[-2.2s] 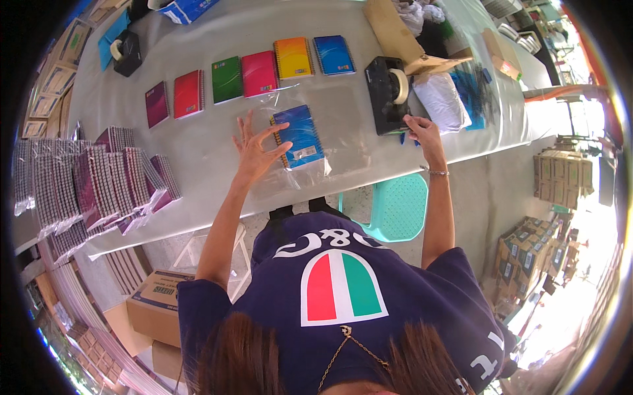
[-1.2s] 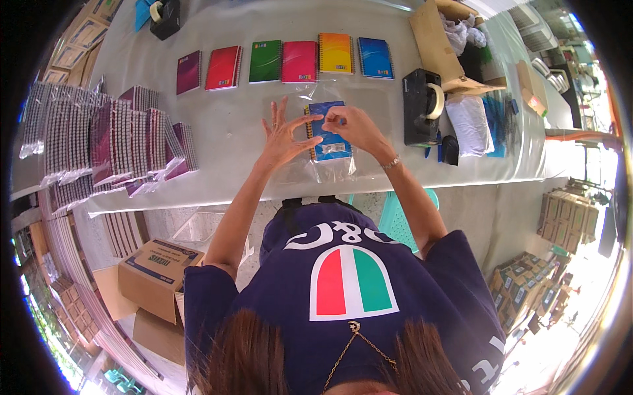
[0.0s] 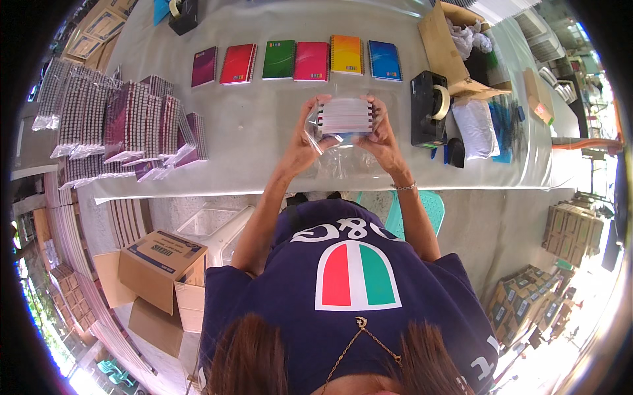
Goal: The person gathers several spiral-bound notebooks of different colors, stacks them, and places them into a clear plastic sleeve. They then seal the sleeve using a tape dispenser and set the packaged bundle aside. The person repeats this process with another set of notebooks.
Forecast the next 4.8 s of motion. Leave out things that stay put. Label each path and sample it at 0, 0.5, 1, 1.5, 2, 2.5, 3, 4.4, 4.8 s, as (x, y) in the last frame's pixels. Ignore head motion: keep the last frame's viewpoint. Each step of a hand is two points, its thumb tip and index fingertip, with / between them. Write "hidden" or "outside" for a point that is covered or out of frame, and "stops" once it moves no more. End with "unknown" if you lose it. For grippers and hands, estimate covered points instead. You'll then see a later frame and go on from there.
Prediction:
left hand: (343, 142)/(323, 94) (316, 130)/(328, 128) (331, 148)/(302, 115) (324, 136)/(327, 125) (327, 116)/(330, 106) (327, 130)/(333, 123) (329, 132)/(334, 131) (325, 134)/(333, 134) (326, 142)/(336, 121)
right hand: (351, 142)/(364, 96) (355, 135)/(354, 123) (353, 150)/(371, 120) (339, 137)/(341, 119) (341, 121)/(340, 101) (338, 134)/(339, 118) (442, 134)/(440, 134) (340, 127)/(338, 139) (341, 129)/(340, 141)

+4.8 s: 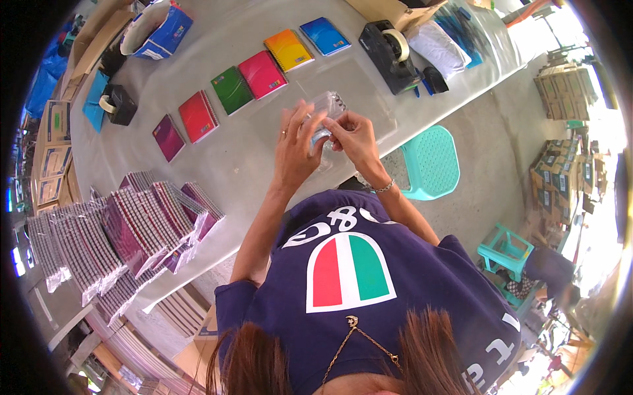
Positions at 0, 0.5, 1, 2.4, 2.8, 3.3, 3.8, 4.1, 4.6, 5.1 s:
notebook bundle in clear plastic wrap: (321, 116) (323, 117) (317, 87) (328, 114) (325, 114) stops
left hand: (321, 138)/(318, 114) (326, 139)/(321, 97) (310, 115)/(275, 84) (318, 119)/(310, 108) (308, 97)/(301, 79) (322, 136)/(317, 128) (322, 145)/(284, 130) (319, 136)/(296, 117) (328, 135)/(287, 111) (326, 135)/(288, 118)
right hand: (327, 119)/(332, 130) (330, 135)/(343, 144) (335, 108)/(326, 79) (350, 96)/(349, 86) (338, 87)/(322, 75) (329, 118)/(333, 113) (362, 129)/(359, 94) (338, 137)/(327, 108) (336, 135)/(334, 103) (309, 96)/(298, 88)

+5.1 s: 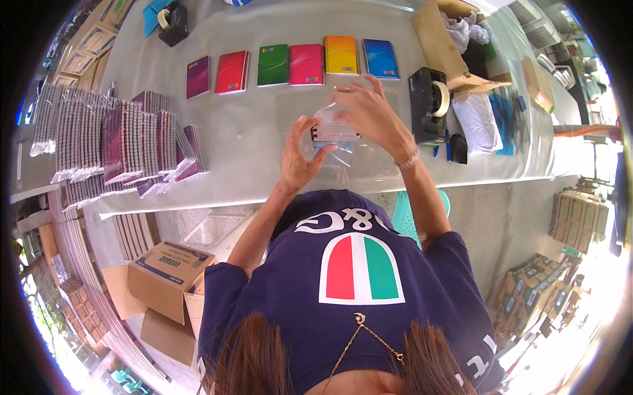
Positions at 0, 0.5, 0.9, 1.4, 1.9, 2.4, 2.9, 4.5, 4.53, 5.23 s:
left hand: (332, 148)/(305, 117) (329, 145)/(315, 122) (328, 143)/(328, 132) (329, 114)/(321, 93) (328, 121)/(332, 110) (329, 144)/(336, 131) (332, 141)/(337, 139) (332, 150)/(337, 137) (331, 151)/(338, 134) (340, 149)/(351, 118)
right hand: (334, 106)/(328, 94) (356, 158)/(369, 133) (339, 146)/(341, 131) (343, 120)/(348, 93) (341, 132)/(339, 113) (340, 144)/(341, 131) (443, 128)/(441, 130) (346, 136)/(345, 148) (346, 136)/(345, 148) (350, 146)/(358, 159)

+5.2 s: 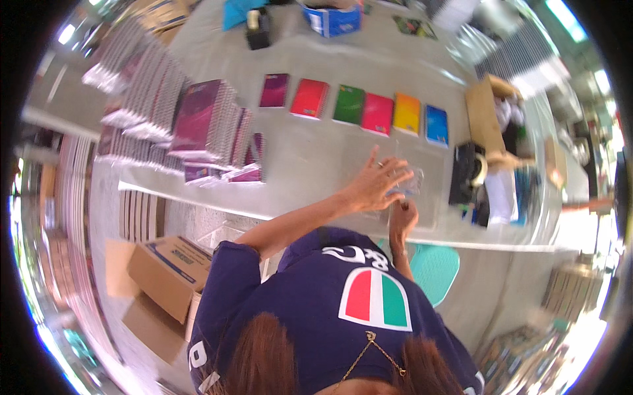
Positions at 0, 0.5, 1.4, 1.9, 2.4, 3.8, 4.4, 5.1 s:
notebook bundle in clear plastic wrap: (404, 184) (367, 137) (136, 150) (131, 137) (131, 137) hidden hidden hidden
blue spiral notebook: (436, 125) (436, 125) (436, 125) (428, 124) (407, 119) (346, 143) (333, 148) hidden
yellow spiral notebook: (408, 114) (408, 114) (408, 114) (408, 114) (408, 114) (334, 140) (341, 141) (334, 136)
pink spiral notebook: (377, 114) (377, 114) (377, 114) (377, 114) (377, 114) (380, 101) (323, 144) (300, 148)
green spiral notebook: (348, 105) (348, 105) (348, 105) (348, 105) (348, 105) (348, 105) (342, 108) (316, 143)
left hand: (393, 195)/(410, 170) (357, 155)/(364, 115) (172, 164)/(160, 137) (345, 145)/(347, 131) (404, 120)/(390, 113) (332, 138)/(333, 134) (324, 144)/(325, 141) (303, 149)/(312, 143)
right hand: (397, 195)/(401, 207) (418, 197)/(424, 205) (418, 183)/(423, 185) (433, 131)/(445, 122) (414, 119)/(415, 109) (378, 98)/(386, 80) (345, 106)/(357, 83) (316, 95)/(314, 79)

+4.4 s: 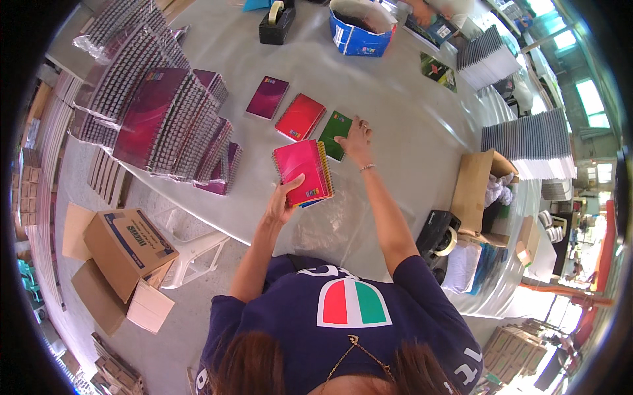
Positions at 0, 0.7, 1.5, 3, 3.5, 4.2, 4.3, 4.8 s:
blue spiral notebook: (309, 185) hidden hidden hidden hidden hidden (291, 175) (283, 172)
yellow spiral notebook: (321, 171) (315, 163) (303, 165) (310, 167) (307, 167) (292, 167) (295, 166) (287, 164)
pink spiral notebook: (302, 172) (276, 167) (263, 171) (268, 162) (263, 163) (258, 157) stops
green spiral notebook: (335, 135) (294, 169) (283, 173) (294, 156) (298, 168) (286, 171) (288, 168) (282, 168)
red spiral notebook: (301, 118) (304, 116) (320, 113) (295, 178) (287, 175) (269, 166) (270, 165) (264, 162)
purple spiral notebook: (268, 98) (268, 98) (268, 98) (268, 98) (299, 110) (329, 123) (332, 123) (335, 109)
left hand: (301, 174)/(304, 168) (278, 172)/(291, 165) (262, 170)/(283, 167) (276, 177)/(288, 172) (270, 172)/(282, 169) (257, 168)/(267, 161) (258, 165)/(268, 158) (254, 164)/(264, 157)
right hand: (339, 134)/(360, 114) (313, 117)/(318, 98) (329, 98)/(326, 86) (273, 116)/(271, 91) (291, 130)/(303, 108) (322, 135)/(329, 124) (328, 133)/(335, 120) (328, 121)/(332, 112)

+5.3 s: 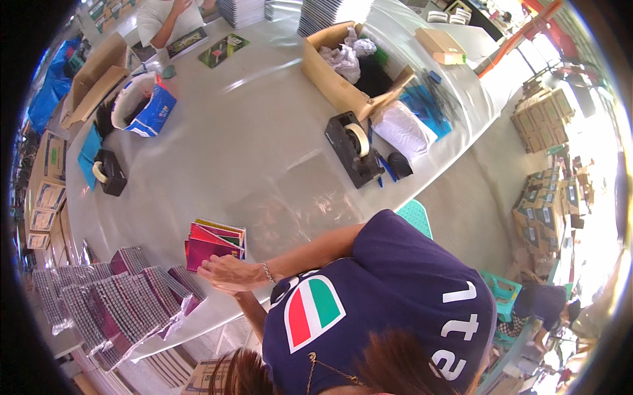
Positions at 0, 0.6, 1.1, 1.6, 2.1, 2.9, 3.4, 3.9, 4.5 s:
blue spiral notebook: hidden hidden hidden hidden (247, 249) (283, 265) (286, 210) (283, 232) (284, 231)
yellow spiral notebook: (221, 229) (242, 238) (273, 231) (278, 230) (249, 243) (279, 258) (272, 205) (279, 228) (280, 226)
pink spiral notebook: (210, 239) (224, 248) (256, 240) (261, 238) (240, 255) (270, 250) (265, 204) (275, 224) (276, 222)
green spiral notebook: (224, 238) (243, 244) (266, 235) (272, 237) (242, 255) (266, 248) (262, 208) (272, 220) (273, 218)
red spiral notebook: (214, 241) (238, 250) (263, 243) (268, 243) (235, 263) (259, 238) (256, 202) (269, 216) (269, 214)
purple spiral notebook: (210, 256) (236, 264) (252, 258) (257, 257) (233, 270) (248, 237) (252, 194) (266, 212) (266, 209)
left hand: (210, 272)/(207, 255) (223, 271)/(225, 254) (241, 261)/(249, 249) (244, 261)/(253, 247) (223, 269)/(229, 250) (217, 243)/(244, 230) (286, 235)/(236, 206) (286, 237)/(248, 216) (279, 243)/(247, 220)
right hand: (211, 282)/(205, 272) (257, 223)/(243, 216) (273, 218)/(264, 220) (275, 214)/(266, 223) (271, 224)/(271, 227) (280, 237)/(250, 231) (289, 217)/(280, 192) (290, 233)/(271, 203) (293, 232)/(282, 198)

